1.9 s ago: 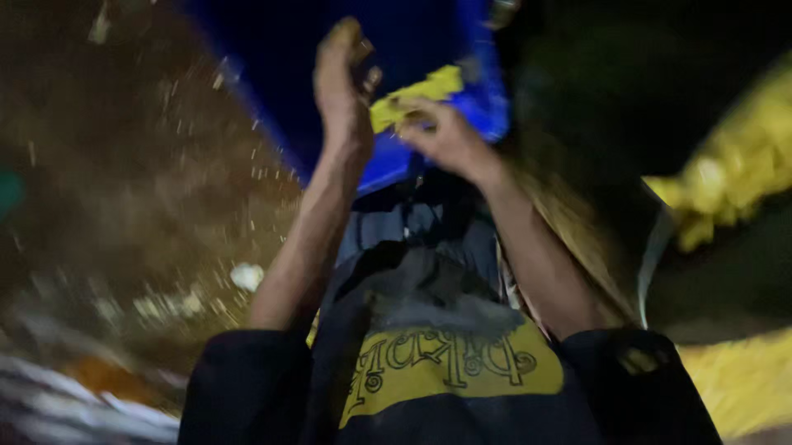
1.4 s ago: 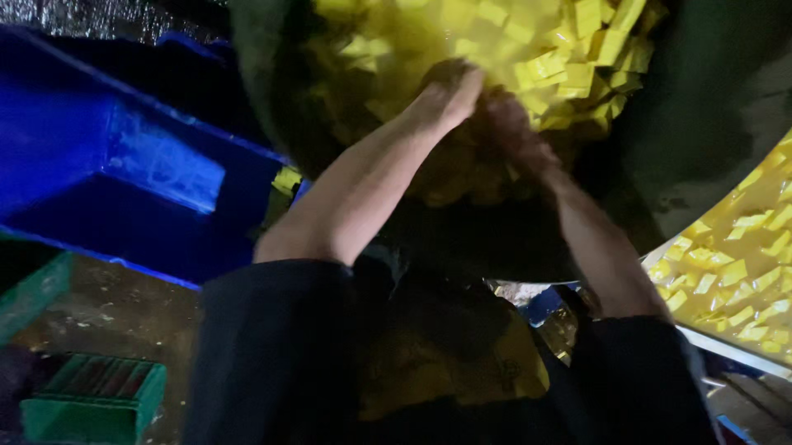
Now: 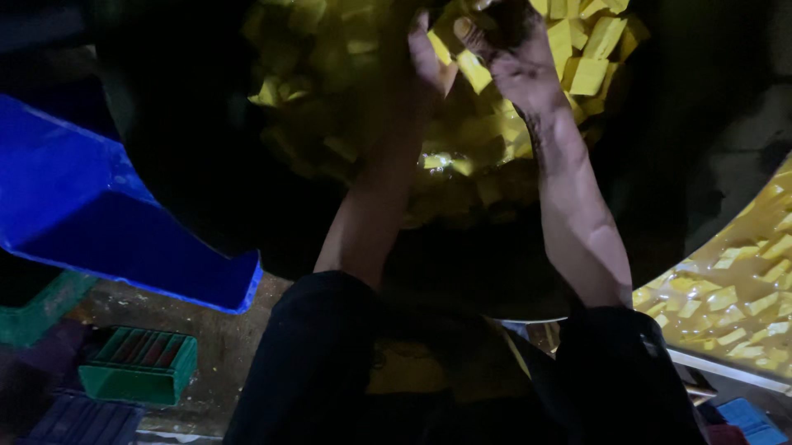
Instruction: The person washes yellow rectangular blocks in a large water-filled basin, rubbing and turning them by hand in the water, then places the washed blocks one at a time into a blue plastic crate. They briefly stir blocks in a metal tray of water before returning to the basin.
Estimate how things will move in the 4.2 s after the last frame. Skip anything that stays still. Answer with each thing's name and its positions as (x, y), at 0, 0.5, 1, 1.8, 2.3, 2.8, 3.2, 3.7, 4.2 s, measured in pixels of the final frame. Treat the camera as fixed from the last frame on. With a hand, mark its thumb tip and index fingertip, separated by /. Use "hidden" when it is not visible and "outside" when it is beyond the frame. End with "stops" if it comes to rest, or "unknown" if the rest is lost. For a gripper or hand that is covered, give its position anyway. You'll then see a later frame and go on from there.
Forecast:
stack of yellow blocks: (448, 49) hidden hidden (211, 212) (248, 167) (267, 171) hidden hidden hidden
right hand: (508, 12)/(484, 11) (433, 87)/(425, 67) (374, 52)/(385, 43) (198, 261)/(146, 221) (237, 181)/(241, 162) (269, 244)/(261, 213) (478, 183)/(477, 151) (430, 129)/(428, 113) (483, 1)/outside

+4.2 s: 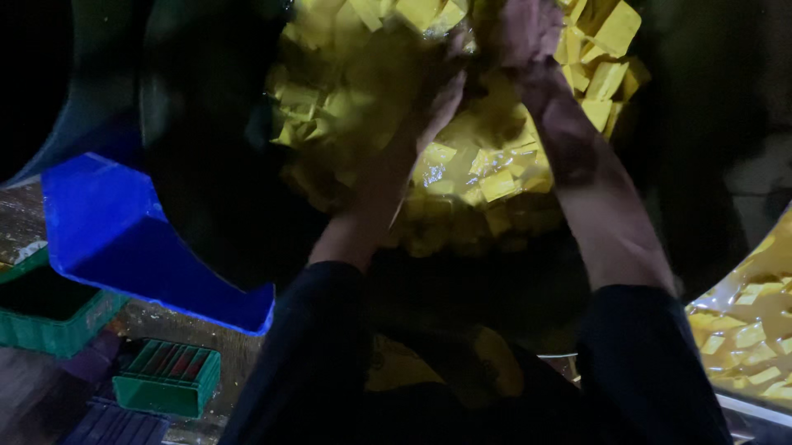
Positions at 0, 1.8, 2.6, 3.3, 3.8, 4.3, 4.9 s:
stack of yellow blocks: hidden (259, 152) (264, 241) (282, 236) hidden hidden hidden
left hand: (472, 74)/(474, 47) (205, 168)/(208, 121) (249, 233)/(253, 202) (264, 265)/(279, 248) (293, 219)/(289, 216) (478, 172)/(492, 147) (392, 85)/(392, 43)
right hand: (497, 28)/(511, 10) (422, 152)/(427, 126) (254, 279)/(189, 231) (270, 240)/(272, 221) (386, 297)/(386, 252) (482, 147)/(476, 129) (416, 68)/(432, 44)

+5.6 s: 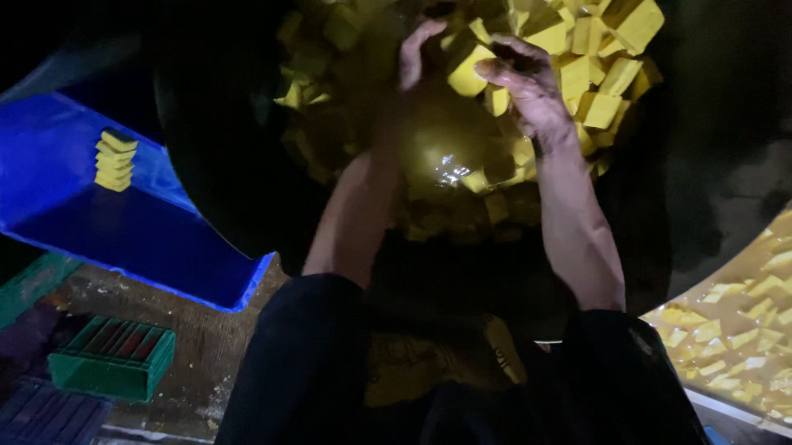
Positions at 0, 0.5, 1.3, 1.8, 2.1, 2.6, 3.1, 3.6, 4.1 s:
stack of yellow blocks: (468, 67) (469, 44) (223, 166) (227, 231) (208, 202) hidden hidden hidden hidden
left hand: (424, 28)/(426, 6) (447, 1)/outside (176, 179)/(181, 139) (191, 238)/(203, 200) (225, 257)/(251, 226) (187, 230)/(209, 209) (495, 137)/(503, 124) (433, 152)/(435, 141) (481, 74)/(481, 59)
right hand: (482, 69)/(496, 40) (512, 50)/(513, 45) (276, 291)/(229, 261) (218, 255)/(215, 224) (202, 220)/(208, 201) (210, 237)/(206, 205) (495, 139)/(496, 110) (458, 145)/(461, 119) (447, 24)/outside

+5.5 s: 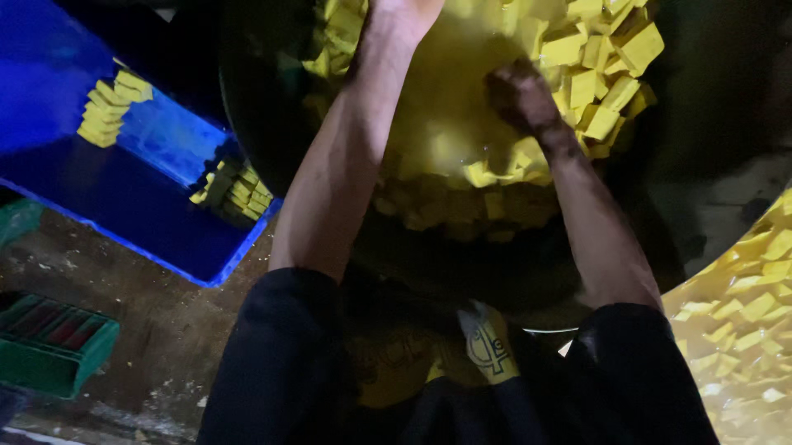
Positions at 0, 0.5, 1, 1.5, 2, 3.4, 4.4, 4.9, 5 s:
stack of yellow blocks: hidden (297, 50) (246, 138) (224, 149) hidden hidden hidden hidden hidden
stack of yellow blocks: hidden hidden hidden hidden hidden hidden (491, 56) (426, 82) (402, 92)
right hand: (484, 92)/(483, 94) (467, 82)/(472, 82) (236, 174)/(220, 140) (213, 161)/(208, 140) (256, 125)/(247, 104) (502, 17)/(515, 17) (519, 62)/(511, 45) (489, 80)/(490, 77) (433, 111)/(440, 102)

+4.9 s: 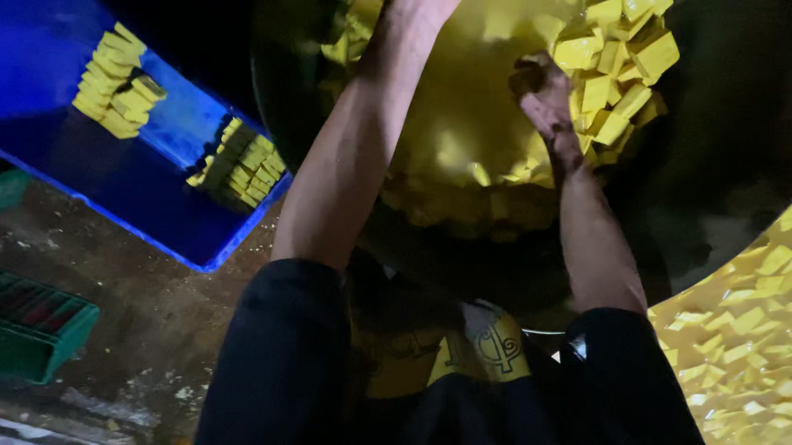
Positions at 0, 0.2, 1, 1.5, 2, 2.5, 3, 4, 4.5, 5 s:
stack of yellow blocks: (436, 72) (410, 80) (250, 129) (174, 142) hidden hidden hidden hidden hidden hidden
right hand: (499, 76)/(501, 74) (439, 106)/(447, 96) (238, 153)/(226, 115) (167, 149)/(178, 140) (180, 128)/(195, 111) (510, 175)/(526, 145) (497, 144)/(509, 138) (521, 93)/(531, 75) (468, 175)/(479, 154) (422, 90)/(434, 77)

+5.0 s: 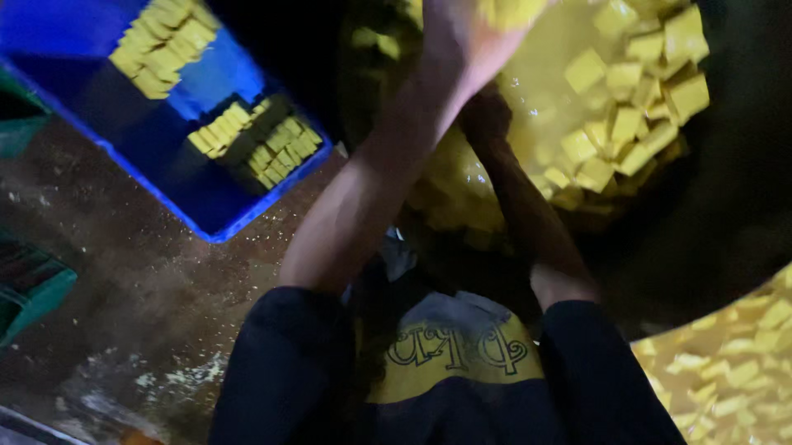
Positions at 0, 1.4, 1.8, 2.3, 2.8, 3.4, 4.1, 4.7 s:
stack of yellow blocks: hidden (236, 70) (239, 93) hidden hidden hidden hidden hidden
right hand: (457, 94)/(470, 84) (224, 73)/(236, 71) (237, 77)/(249, 53) (543, 166)/(540, 158) (481, 174)/(486, 167) (561, 62)/(572, 55) (586, 119)/(571, 100) (548, 107)/(547, 102)

